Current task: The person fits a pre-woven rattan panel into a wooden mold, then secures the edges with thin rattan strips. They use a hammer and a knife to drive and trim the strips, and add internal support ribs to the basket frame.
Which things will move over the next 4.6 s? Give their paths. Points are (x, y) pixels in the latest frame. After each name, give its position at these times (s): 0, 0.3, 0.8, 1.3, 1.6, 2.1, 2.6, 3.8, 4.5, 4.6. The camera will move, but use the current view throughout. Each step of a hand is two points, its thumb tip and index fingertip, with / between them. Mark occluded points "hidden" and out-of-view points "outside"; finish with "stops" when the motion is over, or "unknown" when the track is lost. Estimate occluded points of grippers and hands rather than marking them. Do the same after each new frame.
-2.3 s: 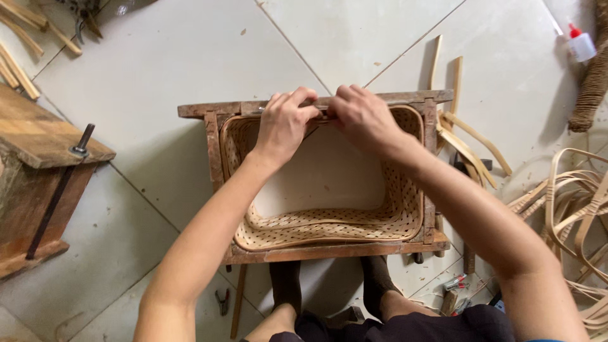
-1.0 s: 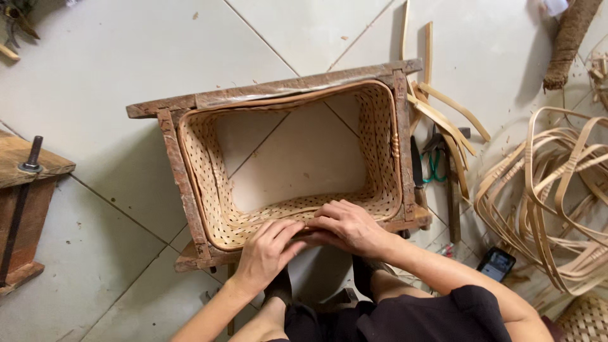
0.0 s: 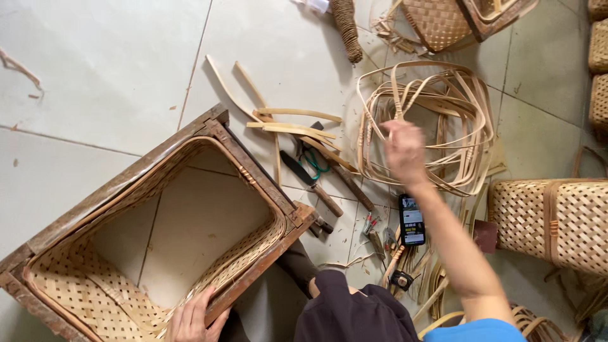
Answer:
rectangular rattan hoop: (435, 123) (436, 108) (440, 80) (221, 189) (221, 199) (214, 203) (198, 214) (176, 219) stops
left hand: (224, 310)/(210, 285) (220, 306)/(205, 282) (216, 270)/(207, 244) (155, 306)/(132, 287) (185, 321)/(176, 308) (200, 322)/(178, 313) (211, 334)/(182, 321) (205, 334)/(182, 327) stops
right hand: (389, 134)/(382, 124) (417, 144)/(417, 140) (378, 155)/(383, 147) (262, 264)/(220, 266) (259, 268)/(219, 273) (248, 274)/(215, 282) (228, 293)/(210, 296) (226, 131)/(237, 132) (308, 239)/(278, 208) (305, 223)/(280, 208)

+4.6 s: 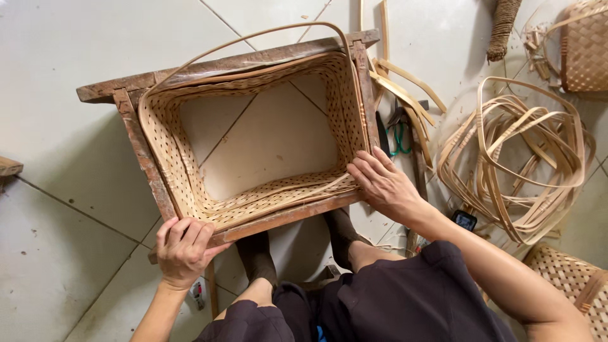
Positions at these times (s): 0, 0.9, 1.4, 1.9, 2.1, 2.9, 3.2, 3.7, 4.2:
rectangular rattan hoop: (253, 127) (254, 125) (266, 119) (261, 129) (258, 130) (257, 140) (256, 139) (260, 143) (263, 146)
left hand: (227, 242)/(210, 227) (234, 224)/(209, 215) (241, 212)/(221, 199) (243, 230)/(222, 215) (238, 234)/(219, 221) (243, 245)/(220, 236) (243, 248)/(222, 238) (241, 248)/(220, 238) (260, 190)/(248, 167)
right hand: (364, 190)/(351, 164) (361, 185)/(352, 167) (362, 172)/(356, 160) (337, 190)/(338, 182) (328, 197)/(328, 190) (241, 61)/(236, 53) (249, 55)/(250, 59) (259, 74)/(258, 71) (263, 94)/(266, 91)

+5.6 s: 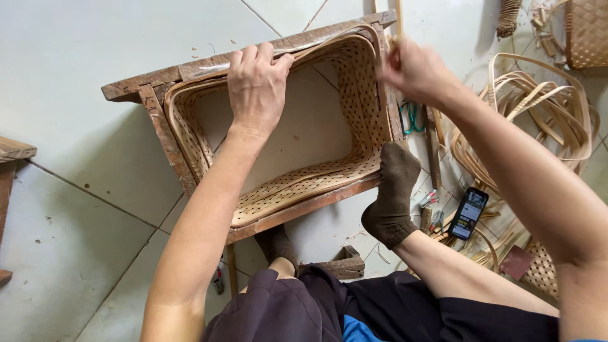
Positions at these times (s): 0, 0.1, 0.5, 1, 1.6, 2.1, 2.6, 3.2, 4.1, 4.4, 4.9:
rectangular rattan hoop: (275, 123) (275, 123) (277, 123) (274, 122) (273, 121) (269, 120) (265, 127) (263, 131) (267, 134) (285, 136) (289, 136)
left hand: (277, 62)/(282, 61) (280, 62)/(282, 65) (277, 62)/(279, 62) (276, 55)/(278, 53) (281, 47)/(283, 55) (286, 41)/(287, 44) (292, 82)/(291, 82) (294, 96)/(291, 101) (288, 86)/(284, 87) (232, 99)/(226, 90) (177, 134)/(154, 127)
right hand: (375, 69)/(389, 60) (378, 99)/(393, 91) (360, 199)/(374, 168) (368, 177)/(373, 167) (376, 104)/(388, 84) (379, 96)/(381, 77) (370, 86)/(375, 77) (367, 85)/(374, 78) (358, 52)/(371, 48) (351, 60)/(376, 38) (265, 108)/(274, 108)

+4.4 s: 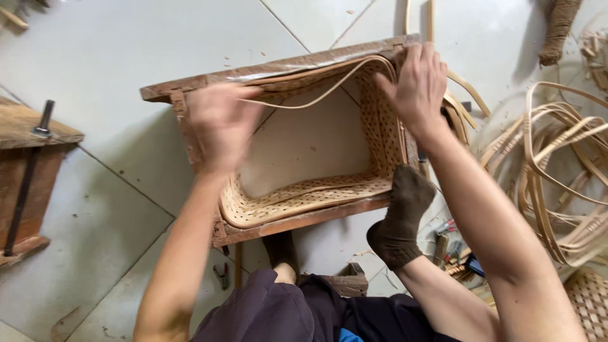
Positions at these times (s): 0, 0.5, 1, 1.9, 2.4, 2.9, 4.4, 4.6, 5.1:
rectangular rattan hoop: (305, 145) (308, 146) (313, 144) (294, 143) (285, 142) (294, 154) (273, 153) (273, 153) (279, 151)
left hand: (255, 107)/(249, 98) (203, 134)/(184, 125) (212, 133)/(192, 128) (321, 220)/(325, 192) (322, 173)/(322, 142) (323, 106)/(295, 67) (318, 207)/(314, 201) (317, 208)/(312, 202) (316, 195)/(317, 180)
right hand: (377, 77)/(406, 58) (287, 117)/(295, 118) (287, 110)/(299, 116) (420, 186)/(414, 161) (381, 209)/(376, 185) (294, 227)/(299, 214) (384, 199)/(395, 186) (382, 202)/(395, 184) (371, 182)/(368, 180)

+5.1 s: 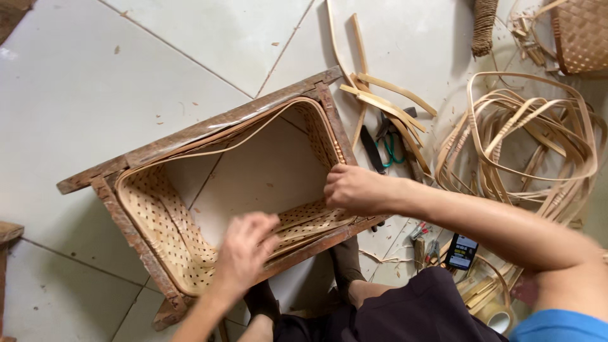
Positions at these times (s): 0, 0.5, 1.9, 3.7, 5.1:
rectangular wooden mold: (233, 195) (233, 195) (233, 195) (233, 195) (246, 198)
rectangular rattan hoop: (235, 196) (245, 191) (277, 173) (195, 155) (248, 181)
flat rattan support strip: hidden hidden hidden (388, 124) (546, 139)
left hand: (279, 235)/(277, 219) (253, 235)/(229, 207) (223, 258)/(225, 258) (198, 268)/(211, 217) (339, 206)/(328, 197)
right hand: (333, 207)/(331, 205) (328, 154)/(319, 143) (291, 232)/(278, 227) (380, 174)/(383, 155) outside

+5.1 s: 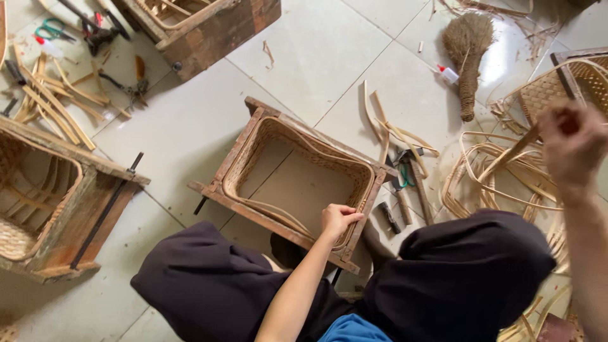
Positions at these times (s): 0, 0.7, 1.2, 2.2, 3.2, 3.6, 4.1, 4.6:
flat rattan support strip: (510, 154) (314, 142) (313, 148) (298, 176) (304, 162) (306, 162) (305, 164) (295, 181)
left hand: (363, 213)/(355, 209) (361, 185)/(360, 178) (357, 189)/(356, 183) (345, 194)/(347, 198) (344, 184)/(341, 186) (314, 162)/(311, 167) (307, 160)/(306, 162) (296, 189)/(306, 188)
right hand: (540, 117)/(543, 121) (285, 107)/(288, 104) (282, 113)/(287, 112) (275, 161)/(272, 154) (332, 165)/(320, 136) (325, 170)/(322, 146) (320, 175)/(326, 184) (314, 200)/(324, 206)

